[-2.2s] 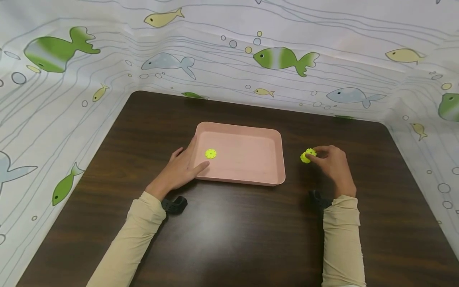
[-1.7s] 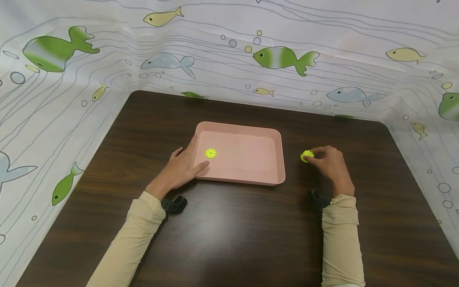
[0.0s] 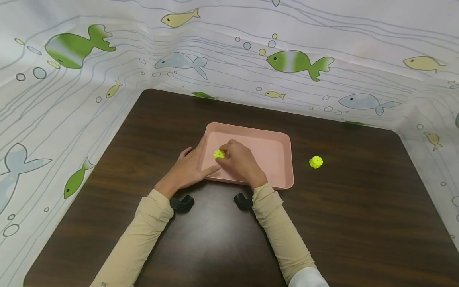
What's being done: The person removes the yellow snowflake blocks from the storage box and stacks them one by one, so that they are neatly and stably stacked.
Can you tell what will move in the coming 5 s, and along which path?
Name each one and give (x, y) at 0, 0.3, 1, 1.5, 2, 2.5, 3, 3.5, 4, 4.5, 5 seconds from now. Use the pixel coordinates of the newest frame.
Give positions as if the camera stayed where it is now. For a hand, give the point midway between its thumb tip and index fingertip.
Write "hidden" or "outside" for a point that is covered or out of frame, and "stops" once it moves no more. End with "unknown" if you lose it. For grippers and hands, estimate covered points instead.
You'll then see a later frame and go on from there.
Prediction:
yellow snowflake block: (219, 154) (222, 152) (225, 155) (260, 143) (323, 157) (320, 159) stops
right hand: (214, 156) (216, 155) (220, 157) (256, 144) (322, 156) (319, 160) (317, 160) (292, 143) (216, 156) (219, 157) (219, 158)

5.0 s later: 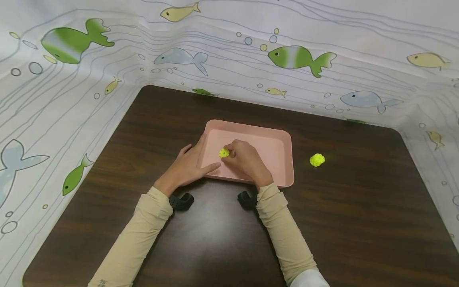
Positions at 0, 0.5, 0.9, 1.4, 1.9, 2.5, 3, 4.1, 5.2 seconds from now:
yellow snowflake block: (224, 152) (268, 144) (325, 149) (322, 157) (320, 157) stops
right hand: (219, 155) (264, 146) (321, 150) (321, 158) (317, 160) (314, 158) (313, 159) stops

